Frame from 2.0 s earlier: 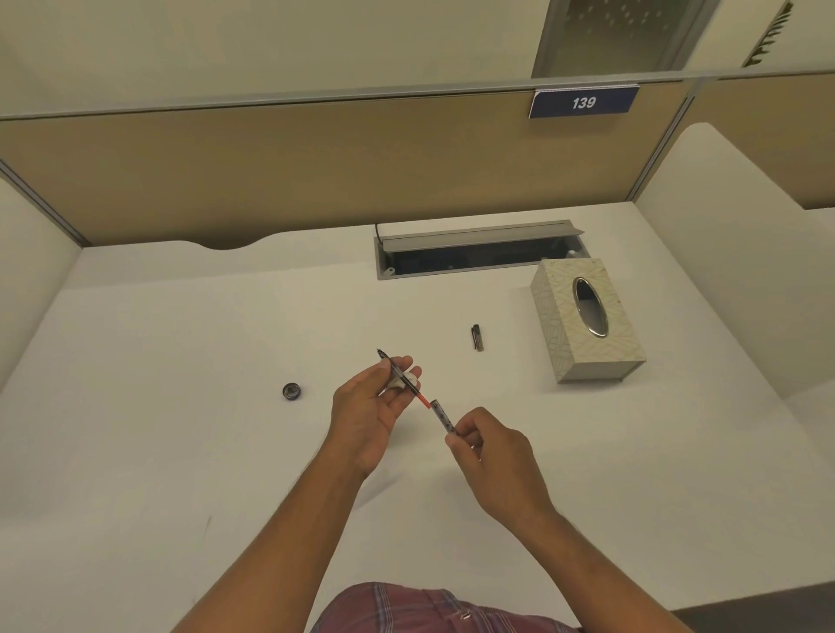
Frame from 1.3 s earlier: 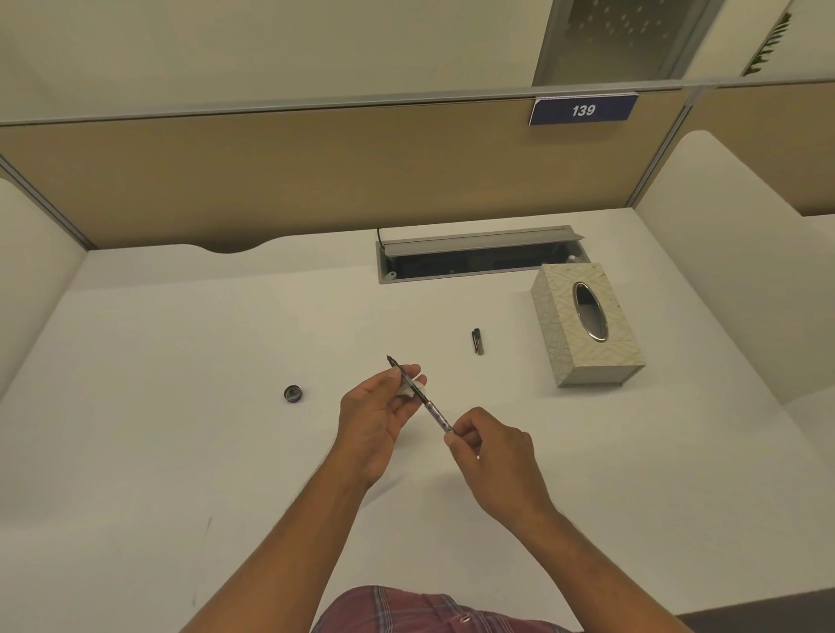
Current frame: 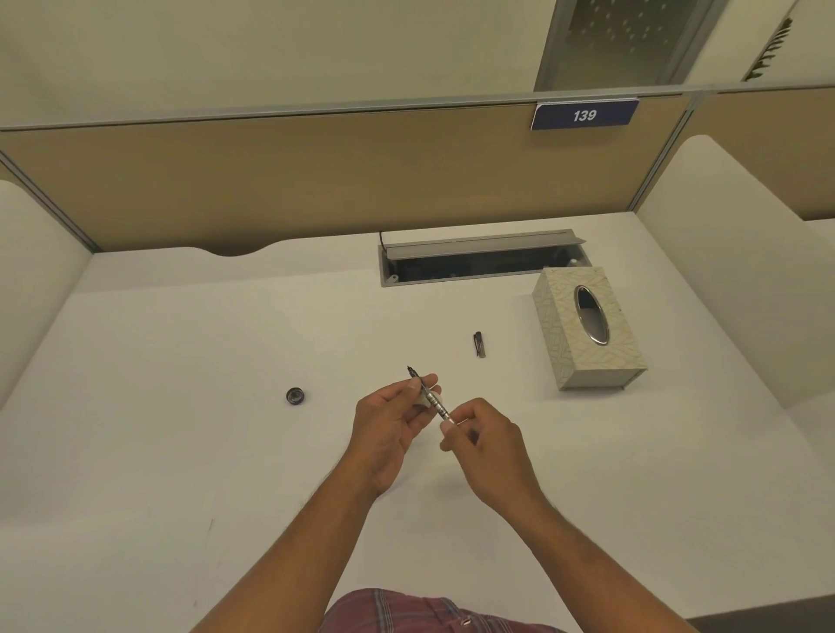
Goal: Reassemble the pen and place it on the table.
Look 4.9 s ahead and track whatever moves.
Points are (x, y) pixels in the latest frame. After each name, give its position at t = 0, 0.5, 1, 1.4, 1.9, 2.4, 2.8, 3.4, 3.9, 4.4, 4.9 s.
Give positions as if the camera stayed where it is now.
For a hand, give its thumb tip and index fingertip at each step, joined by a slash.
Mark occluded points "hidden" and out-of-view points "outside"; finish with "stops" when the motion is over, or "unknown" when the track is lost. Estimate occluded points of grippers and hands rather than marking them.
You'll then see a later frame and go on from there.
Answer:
black pen nib section with red ink converter: (420, 382) (421, 383) (422, 383) (422, 382) (422, 383) (423, 382) (422, 383) (423, 382) (421, 383) (426, 385) (450, 370)
right hand: (447, 421)/(448, 427) (435, 425)/(441, 431) (435, 425)/(444, 423) (432, 428)/(441, 419) (432, 425)/(442, 418) (432, 421)/(440, 419) (434, 420)/(436, 420) (434, 420)/(442, 424) (440, 417)/(432, 430) (439, 426)/(434, 440) (452, 410)/(452, 422)

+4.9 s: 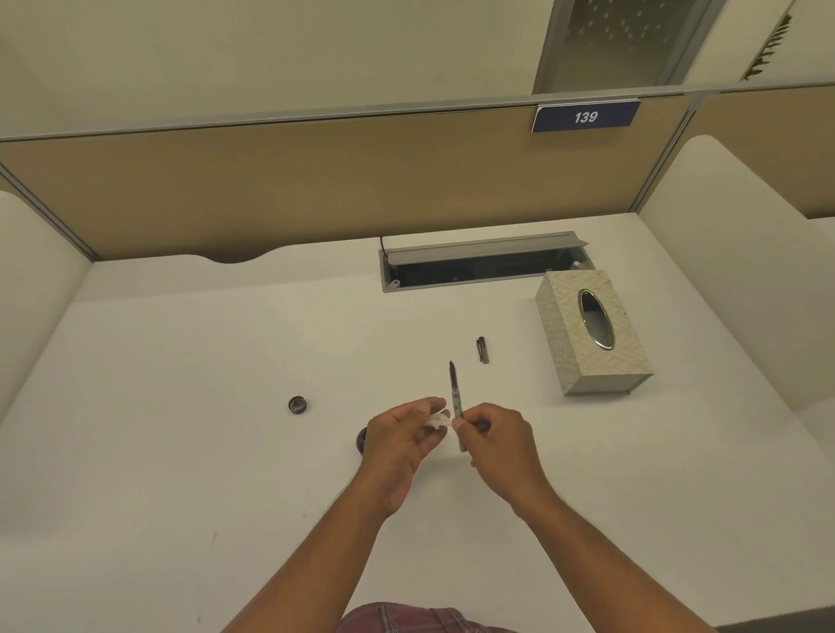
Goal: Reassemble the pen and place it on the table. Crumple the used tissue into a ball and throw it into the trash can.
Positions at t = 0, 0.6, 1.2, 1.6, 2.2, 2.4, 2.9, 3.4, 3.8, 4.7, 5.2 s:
black pen nib section with red ink converter: (454, 377) (470, 366) stops
silver patterned pen barrel: (459, 412) (477, 386) (479, 393) (481, 400) stops
small white used tissue: (438, 420) (440, 422) (440, 416) (443, 421) (439, 436) (432, 461) (455, 507) (601, 603) outside outside hidden
left hand: (426, 408)/(443, 406) (428, 423)/(444, 409) (428, 417)/(443, 403) (431, 420)/(447, 405) (430, 440)/(413, 429) (427, 458)/(408, 446) (451, 511)/(463, 510) (596, 589)/(601, 580) outside outside/(618, 620) outside/(639, 632)
right hand: (457, 419)/(456, 432) (483, 390)/(485, 394) (476, 389)/(485, 398) (482, 408)/(493, 410) (451, 413)/(443, 425) (441, 436)/(439, 439) (472, 503)/(468, 499) (617, 617)/(607, 596) outside outside outside

